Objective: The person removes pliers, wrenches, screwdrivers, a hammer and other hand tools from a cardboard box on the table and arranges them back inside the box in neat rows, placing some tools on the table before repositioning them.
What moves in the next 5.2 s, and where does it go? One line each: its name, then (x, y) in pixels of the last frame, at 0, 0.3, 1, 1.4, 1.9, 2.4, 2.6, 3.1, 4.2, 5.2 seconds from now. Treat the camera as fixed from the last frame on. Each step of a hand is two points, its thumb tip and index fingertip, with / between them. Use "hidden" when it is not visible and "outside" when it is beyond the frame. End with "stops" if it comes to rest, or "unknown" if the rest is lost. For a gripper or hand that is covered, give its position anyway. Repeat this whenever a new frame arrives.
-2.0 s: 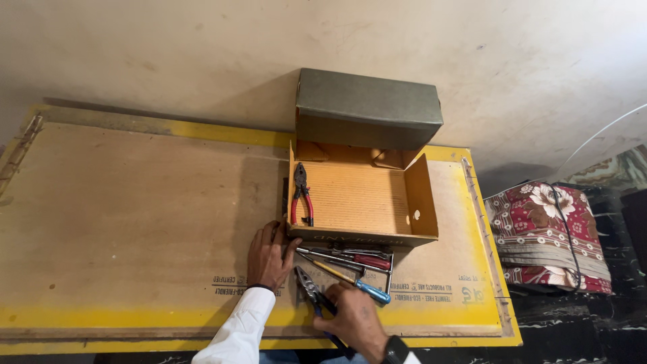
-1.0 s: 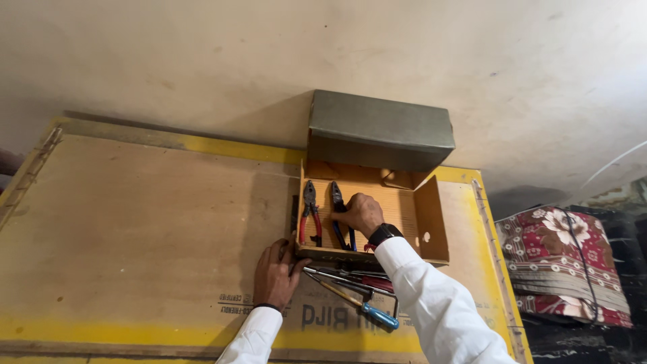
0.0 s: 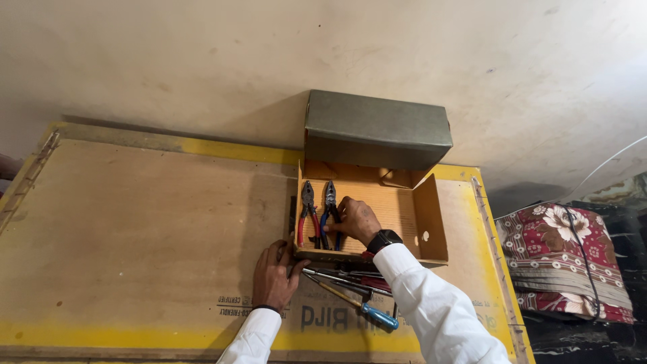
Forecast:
small dark wrench: (370, 283) (370, 283) (370, 283) (370, 283) (370, 283) (378, 285) (376, 284) (371, 283) (398, 231) (408, 235)
right hand: (327, 230)/(341, 212) (331, 232)/(340, 210) (334, 223)/(342, 205) (357, 282)/(358, 278) (381, 298)/(382, 280) (381, 286)/(377, 269) (376, 287)/(375, 271) (372, 287)/(368, 272) (398, 231)/(404, 226) (411, 237)/(408, 238)

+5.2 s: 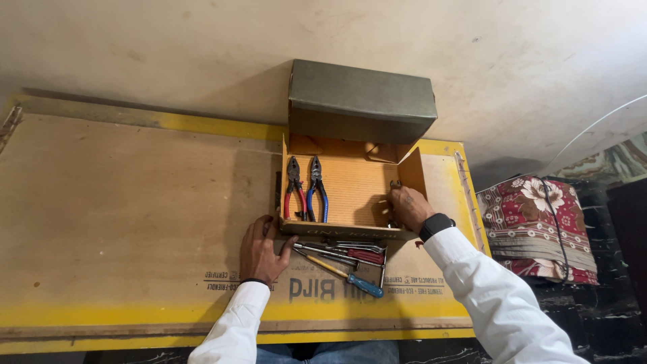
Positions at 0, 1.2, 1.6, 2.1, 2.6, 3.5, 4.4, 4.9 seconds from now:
right hand: (396, 208)/(393, 209) (394, 195)/(394, 195) (398, 195)/(394, 180) (390, 197)/(395, 180) (400, 203)/(395, 178) (371, 264)/(369, 249) (361, 256)/(360, 245) (370, 250)/(370, 248)

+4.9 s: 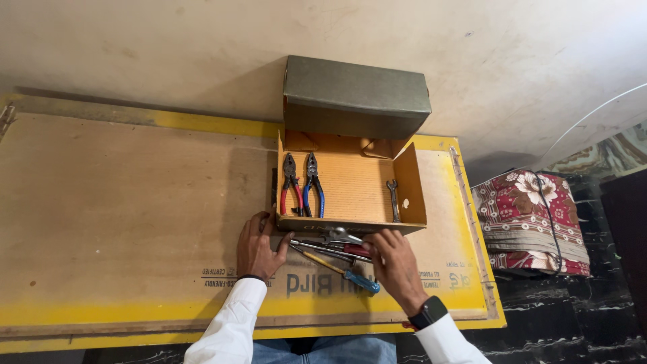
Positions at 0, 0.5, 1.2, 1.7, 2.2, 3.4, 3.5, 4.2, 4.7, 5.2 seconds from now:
silver open-ended wrench: (358, 241) (395, 182) (380, 198) stops
right hand: (367, 245)/(367, 243) (396, 183)/(399, 182) (384, 195)/(389, 190) (384, 189)/(377, 179) (392, 183)/(377, 180) (380, 208)/(381, 180) (380, 208)/(381, 180) (387, 177)/(391, 175) (350, 249)/(351, 239) (341, 248)/(340, 236)

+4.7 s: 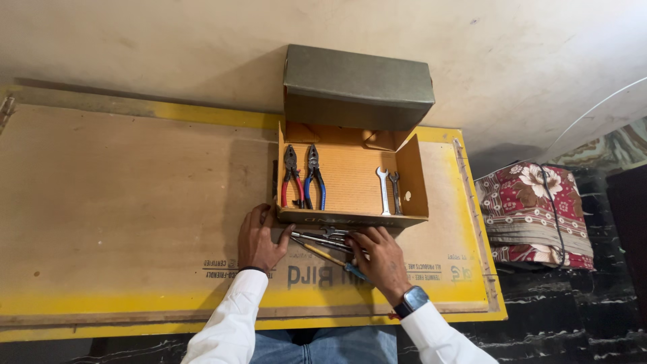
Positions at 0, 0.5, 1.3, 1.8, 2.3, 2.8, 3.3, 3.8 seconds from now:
silver open-ended wrench: (346, 233) (345, 232) (353, 232) (383, 171) (371, 188) stops
right hand: (352, 242)/(352, 231) (342, 240)/(341, 229) (357, 235)/(357, 232) (385, 165)/(387, 161) (372, 183)/(376, 182) (378, 184)/(377, 174) (387, 184)/(370, 170) (371, 199)/(376, 170)

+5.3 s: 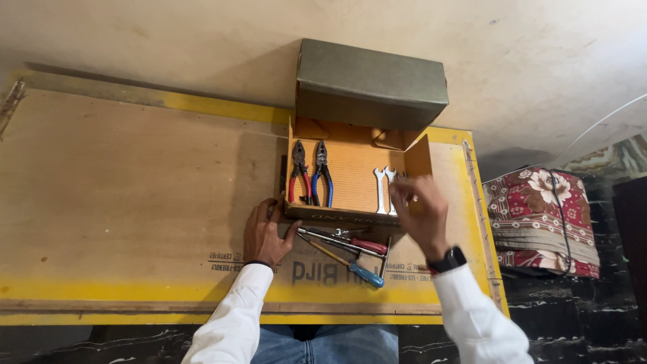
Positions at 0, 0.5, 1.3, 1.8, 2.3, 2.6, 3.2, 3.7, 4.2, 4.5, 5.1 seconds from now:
red-handled screwdriver: (354, 242) (354, 242) (354, 242) (354, 242) (354, 242) (356, 242) (362, 243) (390, 190) (355, 181) (348, 184) (342, 184)
right hand: (395, 191)/(397, 189) (375, 255)/(373, 242) (356, 280)/(361, 266) (358, 276)/(364, 265) (376, 251)/(378, 237) (369, 251)/(368, 236) (376, 251)/(372, 237) (394, 211)/(396, 199) (356, 191)/(360, 192) (347, 195)/(355, 191) (343, 193)/(341, 179)

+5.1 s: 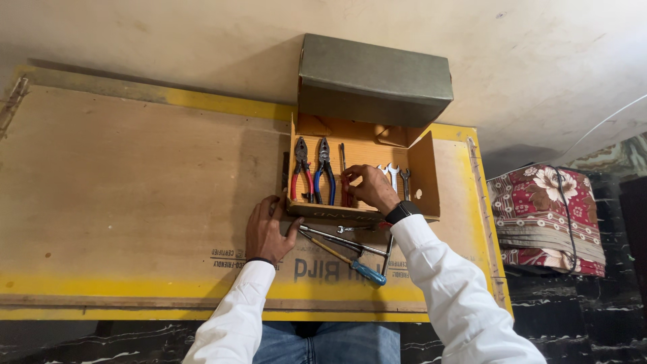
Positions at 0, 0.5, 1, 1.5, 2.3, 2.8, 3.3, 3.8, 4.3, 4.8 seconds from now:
right hand: (346, 188)/(343, 174) (344, 190)/(339, 175) (343, 189)/(340, 176) (344, 190)/(340, 177) (344, 187)/(340, 176) (357, 161)/(357, 155) (366, 249)/(365, 241) (373, 254)/(369, 242) (370, 249)/(368, 241) (387, 257)/(388, 251)

